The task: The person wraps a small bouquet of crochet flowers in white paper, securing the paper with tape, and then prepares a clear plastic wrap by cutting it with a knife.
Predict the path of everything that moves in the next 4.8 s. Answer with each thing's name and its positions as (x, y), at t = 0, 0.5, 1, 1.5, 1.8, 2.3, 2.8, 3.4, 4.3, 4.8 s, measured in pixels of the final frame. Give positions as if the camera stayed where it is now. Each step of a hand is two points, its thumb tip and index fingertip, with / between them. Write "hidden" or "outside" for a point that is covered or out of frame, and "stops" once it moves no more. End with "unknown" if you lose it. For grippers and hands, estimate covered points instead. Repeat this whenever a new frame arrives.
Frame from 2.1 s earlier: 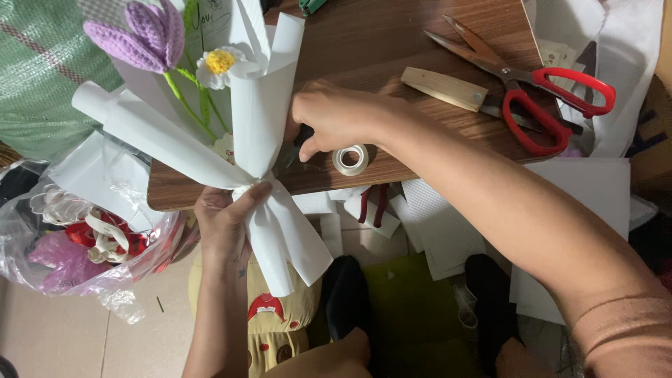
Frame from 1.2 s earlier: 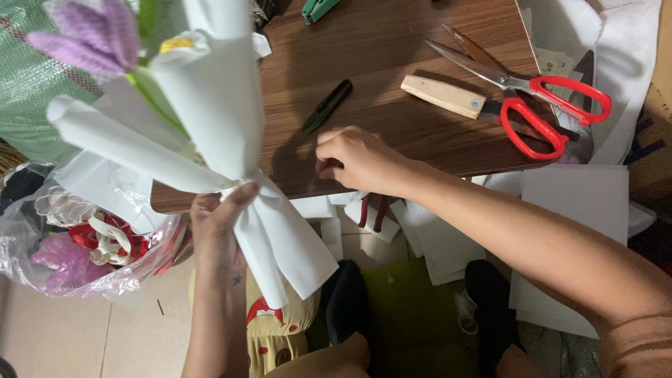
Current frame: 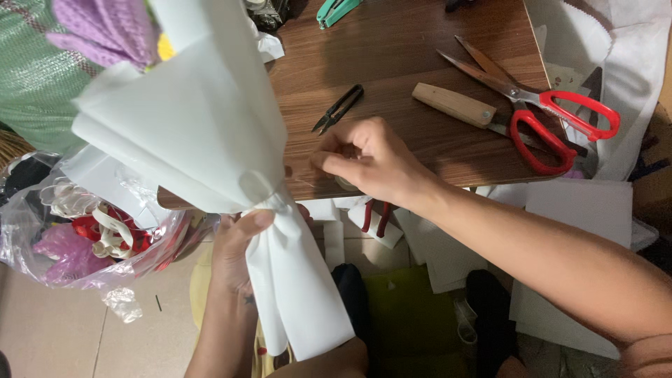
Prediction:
crochet flower bouquet in white paper: (220, 147) (247, 125) (390, 90) (505, 69) (481, 109) (411, 158) (416, 178) (403, 178) (402, 200) (394, 187)
left hand: (272, 222)/(274, 197) (317, 200)/(288, 163) (401, 172)/(378, 134) (433, 241)/(412, 180) (430, 256)/(402, 188) (435, 261)/(402, 212) (445, 282)/(438, 229) (432, 276)/(424, 231) (436, 287)/(437, 232) (440, 293)/(439, 238)
right hand: (317, 160)/(315, 170) (332, 175)/(327, 189) (387, 178)/(374, 133) (456, 159)/(429, 124) (436, 218)/(432, 166) (447, 265)/(448, 217) (514, 315)/(531, 282) (533, 271)/(521, 235) (520, 253)/(542, 234) (463, 261)/(450, 259)

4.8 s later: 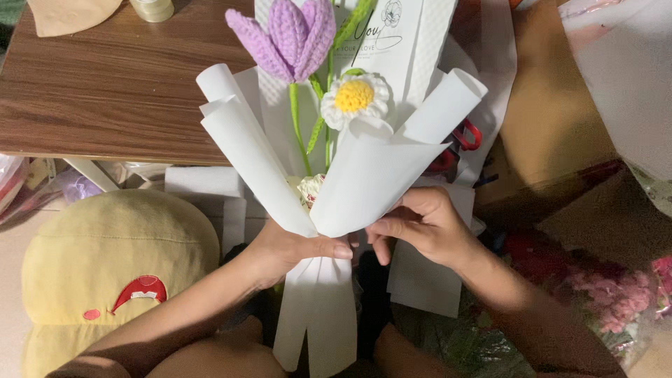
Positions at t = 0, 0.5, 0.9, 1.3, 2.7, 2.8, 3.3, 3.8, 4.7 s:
crochet flower bouquet in white paper: (320, 158) (340, 146) (322, 130) (368, 136) (378, 129) (377, 132) (379, 148) (366, 114) (411, 121)
left hand: (351, 257)/(351, 212) (361, 274)/(371, 244) (341, 236)/(324, 200) (369, 219)/(344, 194) (317, 180)/(314, 158) (315, 177)/(315, 161) (302, 186)/(297, 184) (339, 236)/(334, 170) (350, 268)/(343, 193)
right hand: (374, 228)/(364, 226) (403, 195)/(394, 191) (440, 160)/(441, 126) (398, 225)/(412, 228) (367, 207)/(340, 202) (372, 213)/(340, 202) (357, 251)/(327, 231) (332, 217)/(329, 189) (369, 181)/(363, 159)

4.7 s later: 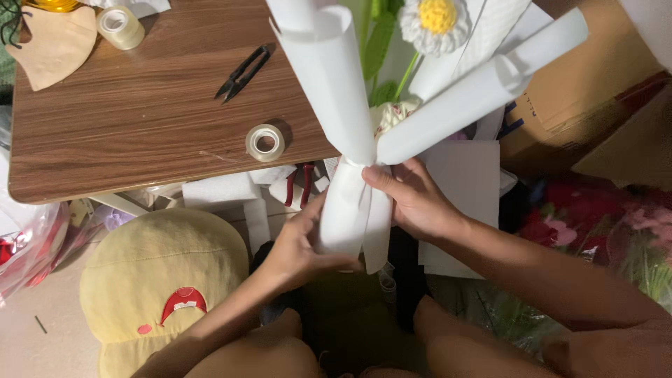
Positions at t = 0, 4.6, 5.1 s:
crochet flower bouquet in white paper: (399, 94) hidden outside

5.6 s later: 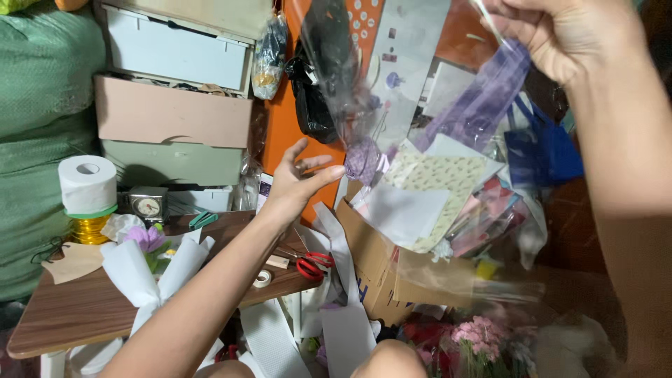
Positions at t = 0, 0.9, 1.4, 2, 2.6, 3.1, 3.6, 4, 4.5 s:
clear plastic wrap sheet: (459, 166) (451, 174) (388, 218) (374, 222) (367, 223) (371, 226) (386, 227) (392, 238) (399, 249)
left hand: (337, 169)/(305, 142) (399, 167)/(397, 170) (345, 169)/(348, 173) (331, 193)/(333, 183) (339, 198)/(337, 200) (338, 192)/(342, 201) (349, 214)/(345, 216) (349, 200)/(351, 213) (359, 234)/(357, 233)

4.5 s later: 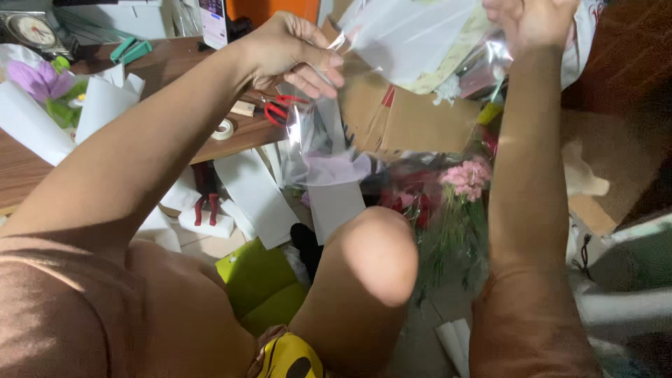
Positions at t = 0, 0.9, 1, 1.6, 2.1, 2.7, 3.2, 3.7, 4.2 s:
clear plastic wrap sheet: (399, 89) outside outside outside (403, 76) (399, 95) (406, 98) (424, 99) (429, 117)
left hand: (341, 66)/(338, 64) outside outside outside outside outside outside outside outside

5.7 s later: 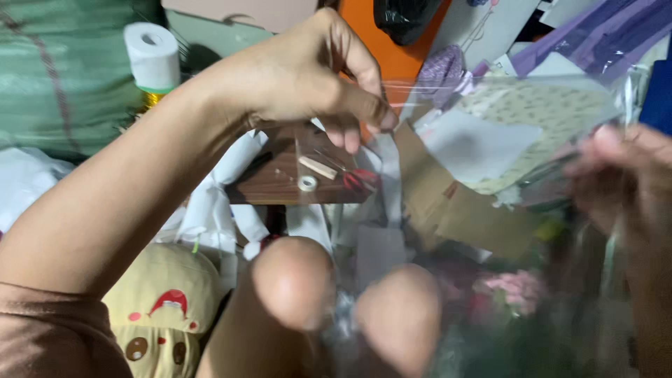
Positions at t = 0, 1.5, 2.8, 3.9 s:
clear plastic wrap sheet: (472, 220) (371, 287) (360, 298) (380, 282)
left hand: (391, 126)/(386, 130) (321, 184)/(325, 181) (317, 220)/(321, 196) (305, 206)/(303, 202)
right hand: (594, 135)/(584, 150) (471, 218)/(476, 235) (477, 232)/(473, 248) (495, 212)/(471, 204)

